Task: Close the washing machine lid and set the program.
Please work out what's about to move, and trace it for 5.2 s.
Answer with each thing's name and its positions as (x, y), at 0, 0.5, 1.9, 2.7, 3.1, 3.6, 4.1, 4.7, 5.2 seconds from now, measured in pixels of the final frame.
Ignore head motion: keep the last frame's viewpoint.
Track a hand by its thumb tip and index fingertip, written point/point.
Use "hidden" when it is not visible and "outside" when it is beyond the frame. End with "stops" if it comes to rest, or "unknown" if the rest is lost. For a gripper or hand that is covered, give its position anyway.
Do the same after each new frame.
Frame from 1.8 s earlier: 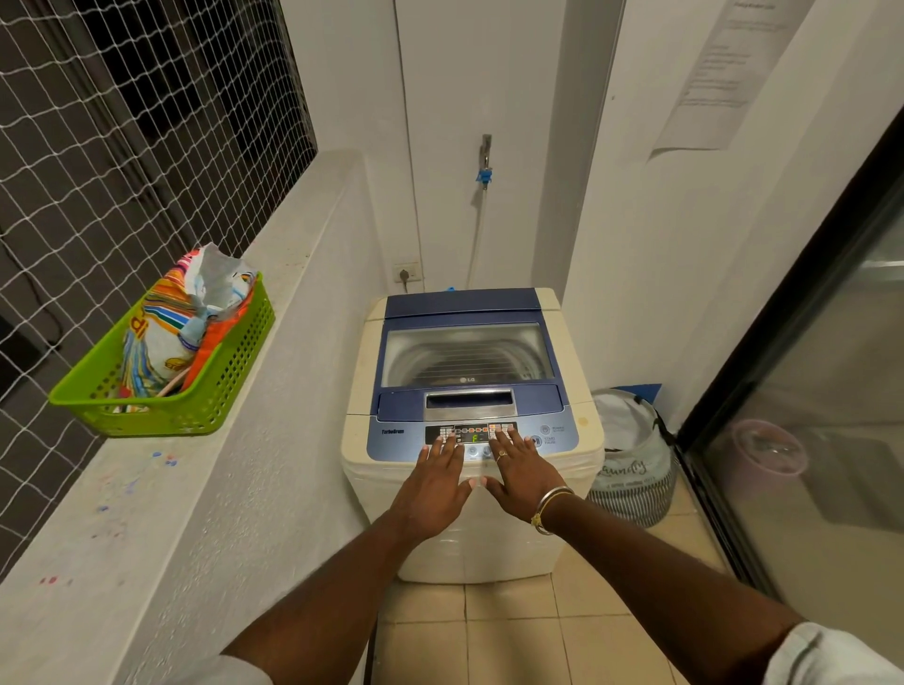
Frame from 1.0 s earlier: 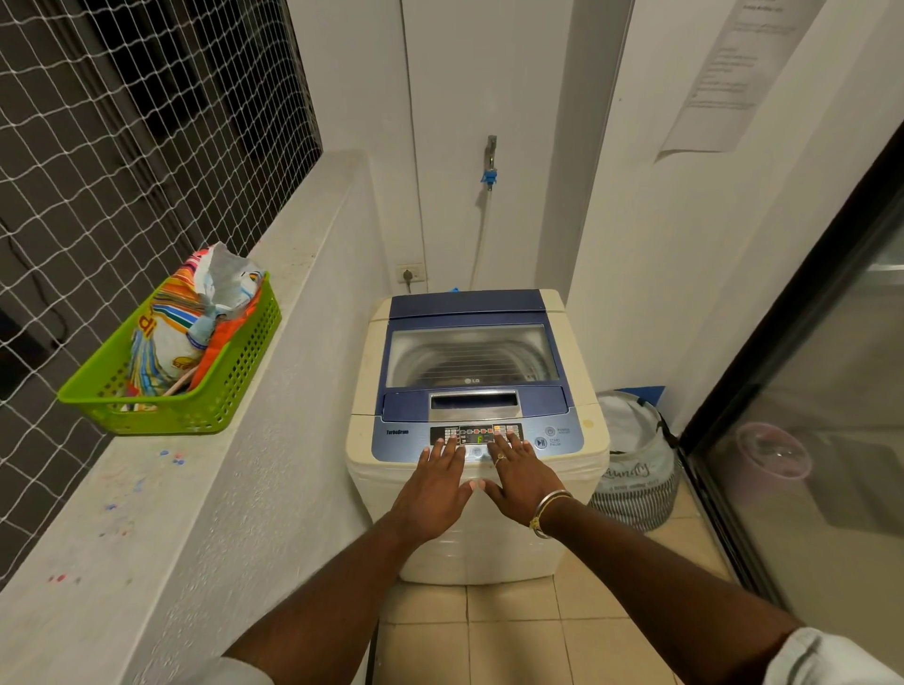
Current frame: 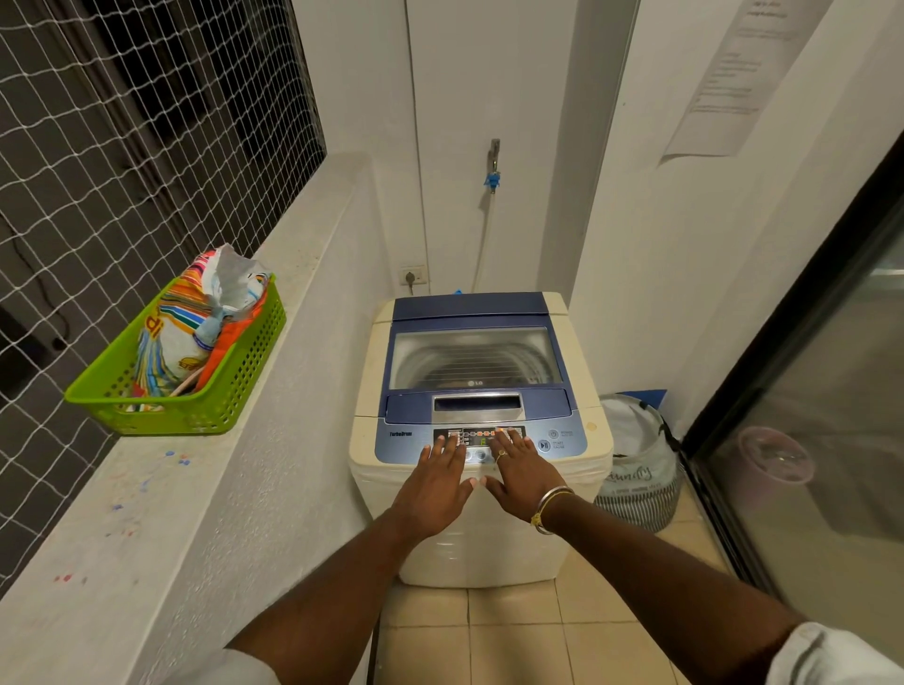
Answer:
left hand: (474, 474)/(463, 440) (474, 482)/(462, 445) (454, 481)/(444, 449) (454, 479)/(443, 452) (459, 481)/(447, 453) (465, 486)/(456, 450) (474, 480)/(464, 444) stops
right hand: (483, 473)/(491, 434) (476, 483)/(487, 444) (460, 491)/(463, 456) (468, 496)/(462, 457) (468, 490)/(461, 456) (492, 495)/(493, 456) (493, 483)/(499, 442) (494, 477)/(500, 436) (491, 475)/(497, 435)

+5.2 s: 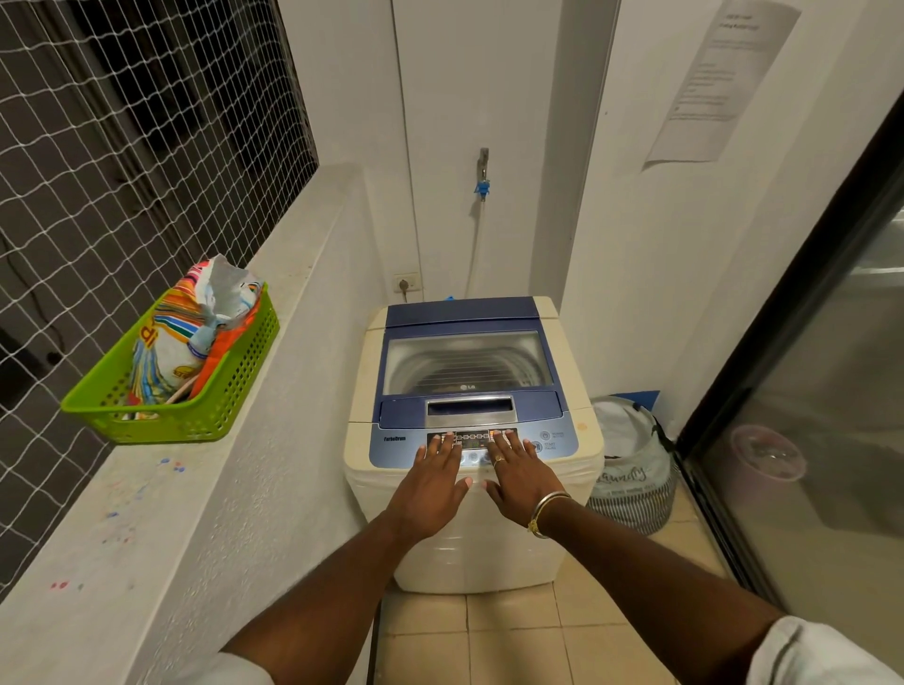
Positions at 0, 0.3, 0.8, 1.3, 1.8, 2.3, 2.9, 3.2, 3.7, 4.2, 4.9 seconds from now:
left hand: (468, 474)/(458, 439) (466, 474)/(456, 439) (467, 476)/(457, 441) (469, 476)/(458, 440) (470, 474)/(459, 439) (476, 468)/(466, 433) (487, 468)/(476, 433) (491, 475)/(481, 440) (506, 477)/(497, 444) (523, 477)/(513, 445) (523, 478)/(513, 447)
right hand: (483, 476)/(489, 437) (481, 477)/(487, 438) (480, 480)/(487, 440) (482, 477)/(488, 438) (486, 476)/(493, 436) (490, 469)/(495, 432) (496, 473)/(501, 437) (497, 481)/(504, 445) (506, 480)/(517, 445) (521, 479)/(530, 445) (523, 479)/(533, 450)

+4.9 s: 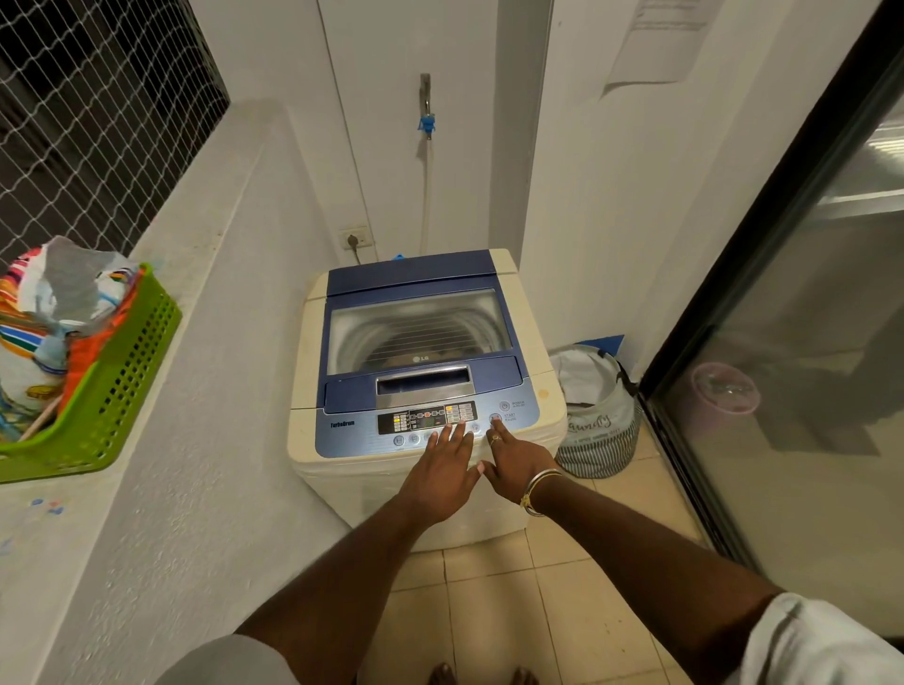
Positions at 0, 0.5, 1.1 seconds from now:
left hand: (480, 460)/(469, 426) (476, 461)/(464, 427) (449, 465)/(438, 428)

